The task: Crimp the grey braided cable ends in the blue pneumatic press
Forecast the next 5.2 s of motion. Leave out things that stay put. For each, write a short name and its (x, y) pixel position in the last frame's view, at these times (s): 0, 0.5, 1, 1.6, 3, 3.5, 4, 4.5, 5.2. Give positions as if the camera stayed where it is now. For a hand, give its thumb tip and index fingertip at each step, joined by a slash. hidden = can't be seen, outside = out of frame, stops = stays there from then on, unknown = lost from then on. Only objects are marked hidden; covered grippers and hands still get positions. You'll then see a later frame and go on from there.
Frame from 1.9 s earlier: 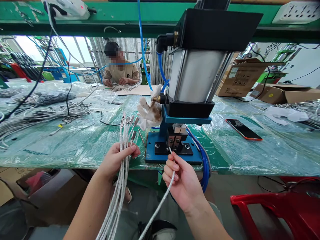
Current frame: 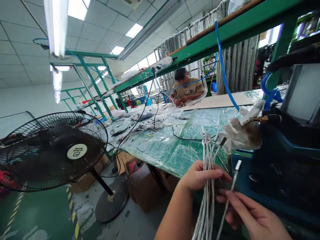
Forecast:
bundle of grey braided cables: (208, 190) (211, 196) (213, 191) (213, 192) stops
grey braided cable: (228, 202) outside outside outside outside outside outside outside outside
left hand: (224, 174)/(230, 180) (223, 166)/(224, 177) stops
right hand: (227, 196)/(221, 198) outside outside (310, 200)/outside (304, 208)/(303, 236) (316, 209)/(302, 227) (305, 197)/(298, 215) (308, 201)/(303, 222) (305, 221)/outside

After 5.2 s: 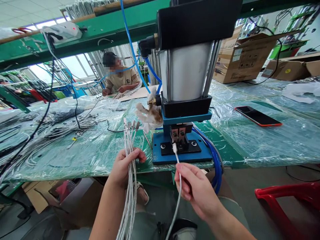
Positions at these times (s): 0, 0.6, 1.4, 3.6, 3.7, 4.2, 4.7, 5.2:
bundle of grey braided cables: (131, 180) (134, 181) (125, 183) (114, 188) (114, 191) (113, 194) (114, 192) (114, 191)
grey braided cable: hidden hidden hidden (181, 195) (176, 197) (153, 189) (154, 191) (177, 199)
left hand: (140, 150)/(142, 157) (143, 154)/(149, 152) (126, 139)/(133, 143) (121, 143)/(120, 150) stops
right hand: (176, 166)/(176, 183) (143, 166)/(143, 169) (173, 174)/(168, 189) (174, 156)/(171, 168) (173, 161)/(168, 172) (177, 158)/(169, 160) (175, 152)/(170, 155) (177, 153)/(173, 159)

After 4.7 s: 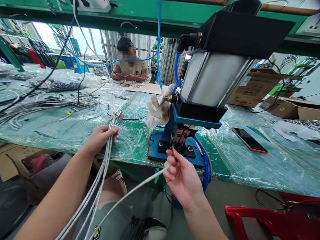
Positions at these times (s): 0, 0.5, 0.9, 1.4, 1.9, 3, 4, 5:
grey braided cable: (145, 181) (167, 194) (168, 193) (158, 208) hidden hidden hidden hidden
grey braided cable: hidden hidden hidden hidden hidden (111, 175) (176, 190) (179, 191)
left hand: (120, 129)/(117, 135) (120, 129)/(118, 136) (120, 129)/(117, 136) (119, 129)/(119, 136) (119, 131)/(119, 139) (122, 137)/(122, 139) (120, 130)/(121, 130) (119, 130)/(120, 129)
right hand: (173, 151)/(169, 152) (176, 152)/(171, 156) (177, 152)/(171, 157) (152, 201)/(160, 217) (112, 147)/(114, 141) (119, 142)/(116, 152) (176, 168)/(162, 182) (178, 159)/(175, 165)

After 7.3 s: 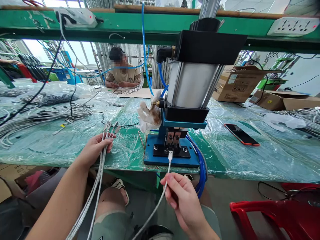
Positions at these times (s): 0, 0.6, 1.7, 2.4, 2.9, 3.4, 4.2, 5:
bundle of grey braided cables: (98, 179) (98, 177) (99, 177) (100, 176) (108, 177) (193, 208) (208, 189) (206, 186)
grey braided cable: (163, 193) (164, 192) (164, 193) (166, 190) (163, 223) hidden hidden hidden
grey braided cable: hidden hidden hidden hidden hidden (182, 207) (176, 191) (175, 193)
left hand: (114, 138)/(114, 137) (114, 138)/(114, 138) (114, 138)/(114, 137) (113, 138)/(114, 137) (117, 152)/(121, 150) (192, 211)/(189, 196) (176, 160)/(176, 182) (173, 152)/(172, 171)
right hand: (167, 172)/(161, 183) (170, 161)/(165, 172) (170, 156)/(169, 164) (171, 156)/(169, 166) (165, 230)/(172, 237) (191, 202)/(172, 193) (218, 162)/(212, 171) (219, 157)/(214, 165)

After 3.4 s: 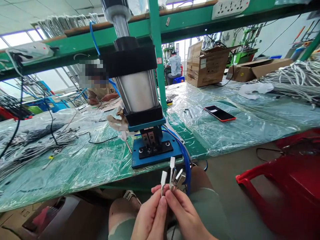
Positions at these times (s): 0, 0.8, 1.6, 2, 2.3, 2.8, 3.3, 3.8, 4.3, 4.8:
bundle of grey braided cables: (173, 197) (185, 175) (185, 174) (186, 178) stops
grey braided cable: (162, 199) (158, 187) (159, 188) (160, 189) (158, 190) (162, 188) (157, 193) (160, 190) (163, 191) (163, 191)
left hand: (168, 200)/(169, 187) (155, 159)/(159, 179) (152, 152)/(154, 169) (152, 151)/(157, 169) (152, 154)/(156, 171) (151, 155)/(160, 173) (146, 154)/(154, 161) (147, 152)/(156, 160) stops
right hand: (168, 192)/(156, 190) (191, 148)/(188, 158) (190, 144)/(189, 152) stops

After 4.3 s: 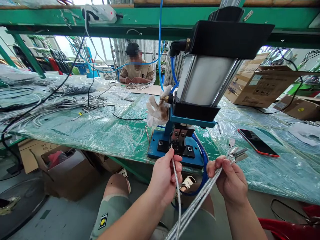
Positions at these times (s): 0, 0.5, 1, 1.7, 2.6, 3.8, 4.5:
bundle of grey braided cables: (206, 189) (206, 190) (206, 189) (213, 179) (197, 191) (190, 192) (191, 192)
grey braided cable: hidden hidden hidden hidden (179, 183) (167, 191) (167, 191)
left hand: (173, 147)/(181, 158) (173, 148)/(181, 158) (174, 148)/(180, 160) (227, 198)/(221, 195) (185, 160)/(194, 179) (174, 154)/(170, 172) (173, 155)/(172, 173)
right hand: (224, 160)/(217, 166) (225, 160)/(217, 166) (224, 159)/(216, 166) (223, 159)/(217, 167) (215, 161)/(209, 164) stops

